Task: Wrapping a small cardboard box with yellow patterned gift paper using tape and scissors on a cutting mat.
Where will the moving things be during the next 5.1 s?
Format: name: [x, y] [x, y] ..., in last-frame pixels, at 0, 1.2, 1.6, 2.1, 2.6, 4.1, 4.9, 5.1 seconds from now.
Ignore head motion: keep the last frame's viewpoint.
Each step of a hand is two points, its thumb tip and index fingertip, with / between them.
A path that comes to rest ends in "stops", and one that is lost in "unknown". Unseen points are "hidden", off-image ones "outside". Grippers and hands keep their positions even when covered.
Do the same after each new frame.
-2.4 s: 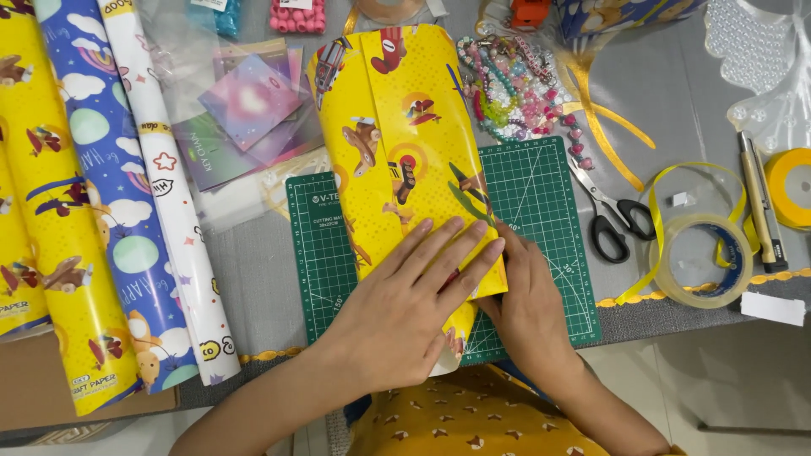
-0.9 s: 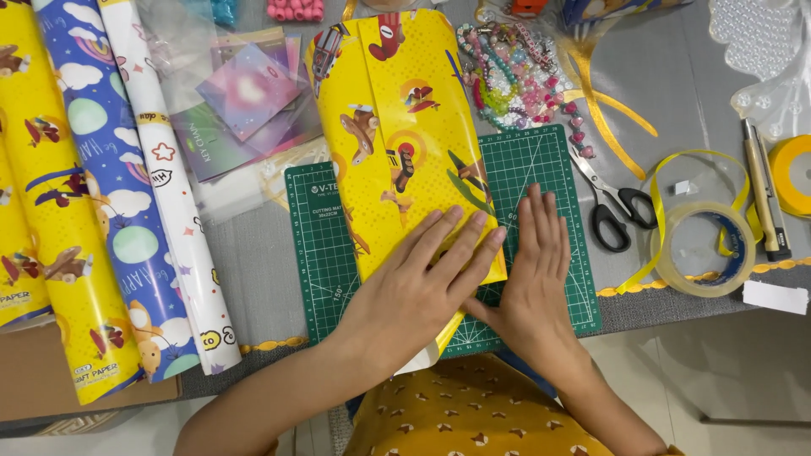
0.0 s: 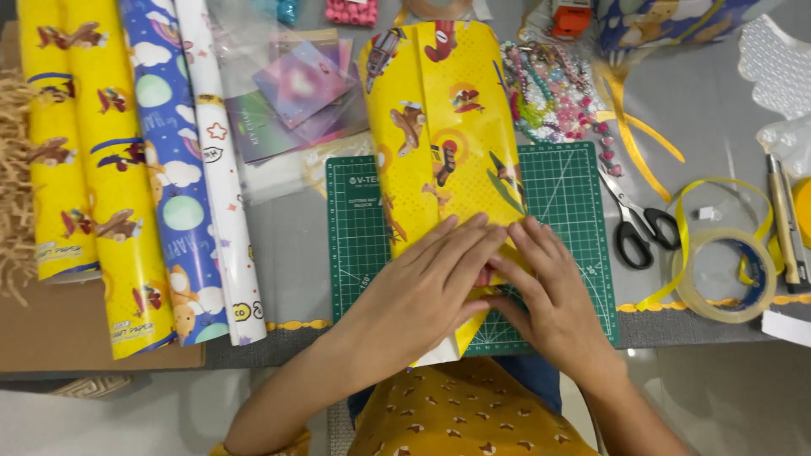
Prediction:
left hand: [484, 295]/[505, 237] [436, 316]/[445, 297] [439, 298]/[447, 285] [460, 311]/[463, 301] [415, 306]/[424, 302] [435, 345]/[420, 307] [451, 351]/[443, 319] [428, 330]/[408, 322]
right hand: [483, 300]/[498, 260] [496, 279]/[476, 262] [498, 278]/[474, 261] [493, 278]/[473, 260] [496, 276]/[478, 259] [458, 297]/[481, 257] [469, 289]/[477, 255] [476, 293]/[477, 255]

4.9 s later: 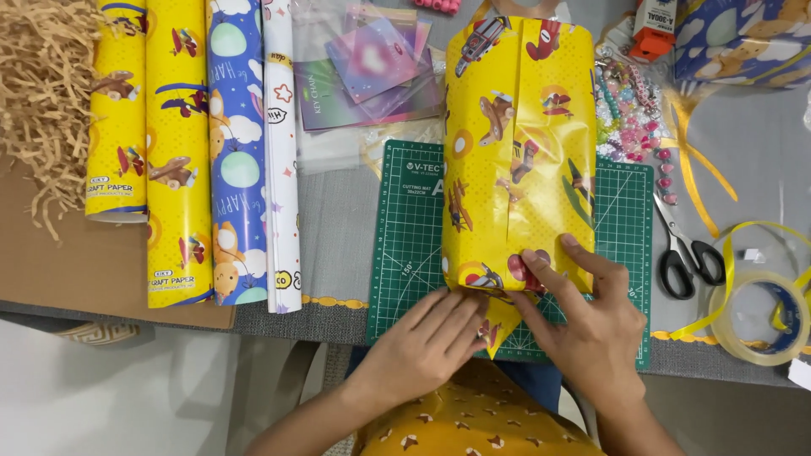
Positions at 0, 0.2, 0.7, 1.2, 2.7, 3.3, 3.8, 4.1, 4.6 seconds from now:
box wrapped in yellow patterned paper: [520, 162] [518, 162] [526, 175] [528, 182] [530, 184] [532, 185] [523, 183] [517, 188] [517, 188]
left hand: [490, 348]/[486, 315] [472, 324]/[452, 313] [456, 292]/[444, 263] [421, 308]/[404, 225] [462, 299]/[447, 278] [455, 296]/[440, 302] [464, 303]/[461, 254] [467, 301]/[491, 274] [474, 296]/[499, 279]
right hand: [513, 289]/[532, 256] [521, 294]/[533, 257] [538, 300]/[547, 268] [642, 246]/[648, 172] [506, 300]/[495, 273] [495, 300]/[495, 264] [507, 317]/[501, 282] [516, 317]/[521, 281] [510, 371]/[508, 345]

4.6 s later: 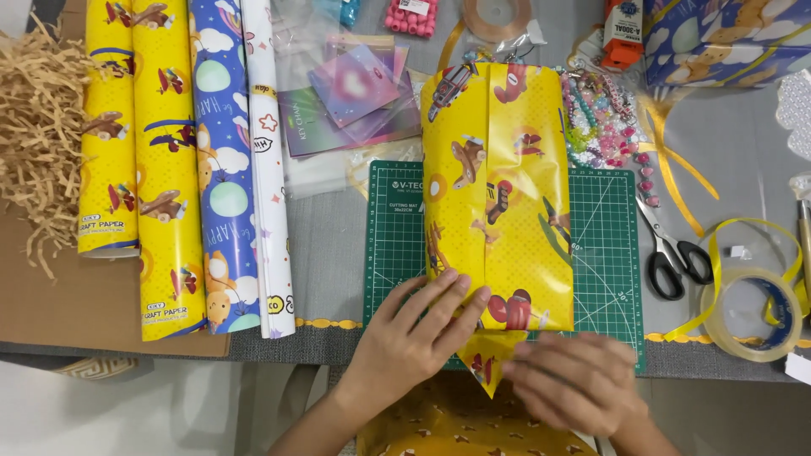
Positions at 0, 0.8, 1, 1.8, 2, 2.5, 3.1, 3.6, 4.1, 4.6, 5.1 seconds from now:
box wrapped in yellow patterned paper: [497, 203] [500, 208] [500, 209] [499, 206] [506, 204] [517, 210] [514, 205] [504, 210] [504, 210] [507, 202] [505, 198]
left hand: [463, 311]/[486, 293] [451, 356]/[454, 333] [445, 354]/[449, 337] [453, 330]/[438, 294] [460, 329]/[436, 290] [458, 325]/[441, 262] [436, 317]/[429, 315] [430, 330]/[445, 300] [460, 332]/[464, 310] [458, 362]/[450, 347] [473, 359]/[481, 339]
right hand: [503, 384]/[499, 358] [492, 363]/[486, 345] [482, 408]/[478, 369] [548, 291]/[552, 218] [522, 311]/[519, 241] [467, 330]/[467, 284] [478, 321]/[466, 283] [511, 344]/[512, 298] [488, 325]/[477, 314] [501, 323]/[495, 305] [503, 384]/[528, 338]

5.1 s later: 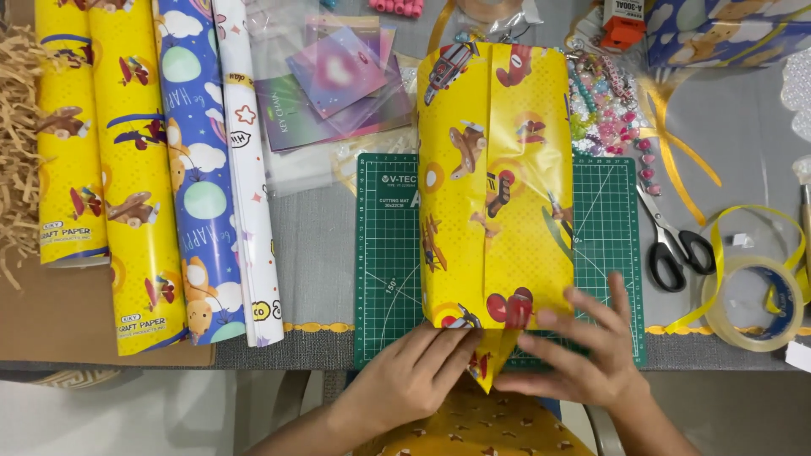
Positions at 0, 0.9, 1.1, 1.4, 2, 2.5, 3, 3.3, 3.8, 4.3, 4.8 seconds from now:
left hand: [464, 358]/[472, 337] [473, 326]/[496, 299] [474, 322]/[494, 301] [456, 332]/[498, 297] [473, 316]/[500, 294] [451, 303]/[487, 278] [434, 322]/[484, 280] [432, 310]/[465, 273] [485, 324]/[488, 282] [496, 329]/[502, 307] [498, 331]/[509, 317]
right hand: [495, 383]/[521, 336] [486, 332]/[490, 327] [483, 338]/[486, 328] [491, 334]/[493, 322] [498, 328]/[526, 278] [509, 311]/[527, 264] [489, 320]/[502, 311] [476, 347]/[488, 349] [492, 346]/[491, 326] [494, 343]/[510, 326] [509, 346]/[522, 327]

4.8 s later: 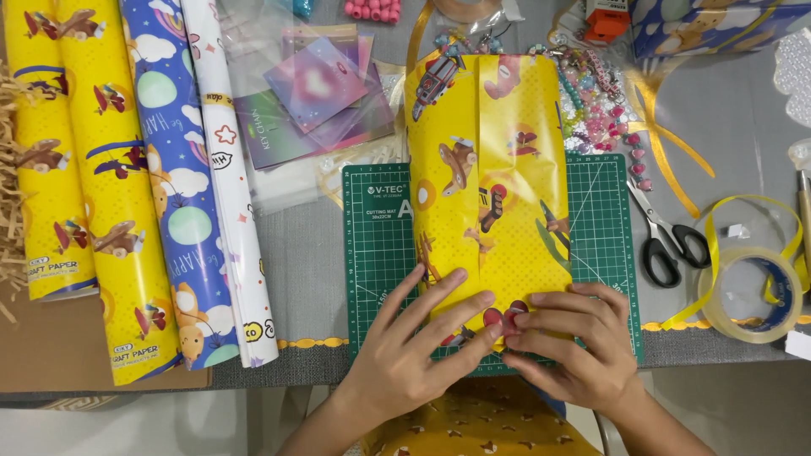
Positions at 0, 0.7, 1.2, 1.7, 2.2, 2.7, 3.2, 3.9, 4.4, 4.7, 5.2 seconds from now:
box wrapped in yellow patterned paper: [489, 198] [490, 201] [493, 202] [491, 202] [491, 205] [491, 205] [486, 206] [488, 213] [487, 215] stops
left hand: [488, 343]/[498, 330] [499, 357]/[494, 348] [501, 347]/[493, 337] [491, 340]/[479, 328] [499, 343]/[506, 319] [479, 344]/[487, 339] [482, 338]/[490, 318] [493, 395]/[484, 392] [484, 391]/[479, 385] [494, 381]/[480, 392] [498, 379]/[485, 391]
right hand: [501, 356]/[513, 336] [507, 361]/[503, 332] [530, 365]/[513, 326] [528, 363]/[505, 347] [521, 353]/[511, 327] [504, 340]/[504, 330] [498, 341]/[501, 338] [482, 354]/[488, 331] [505, 363]/[484, 335] [519, 315]/[492, 249] [474, 116]/[490, 67]

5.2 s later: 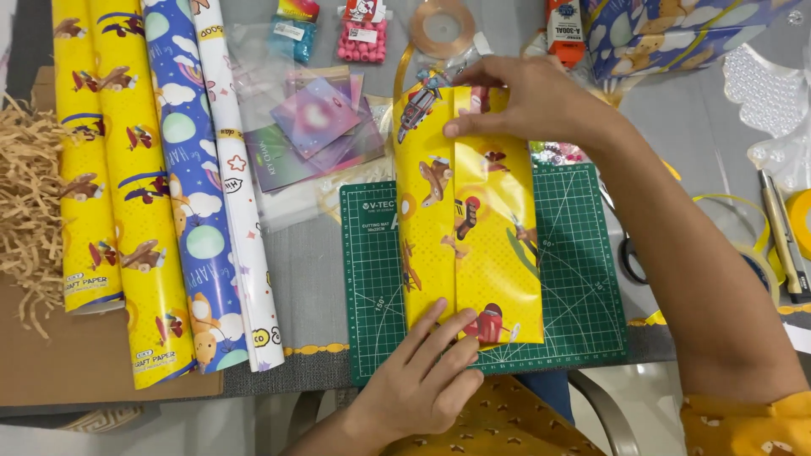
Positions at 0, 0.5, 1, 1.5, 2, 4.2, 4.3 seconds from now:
box wrapped in yellow patterned paper: [469, 218] [463, 206] [461, 199] [465, 199] [466, 198] hidden [465, 197]
roll of clear tape with blue core: [757, 279] [757, 279] [757, 279] [757, 279] [757, 279] [785, 260] outside
left hand: [487, 365]/[473, 373] [469, 337]/[466, 339] [459, 326]/[461, 322] [459, 329]/[462, 331] [464, 335]/[461, 309] unknown
right hand: [451, 128]/[465, 88] [453, 111]/[453, 87] [478, 331]/[475, 312] [478, 328]/[477, 306] [469, 325]/[479, 307] [769, 305]/[779, 305] outside

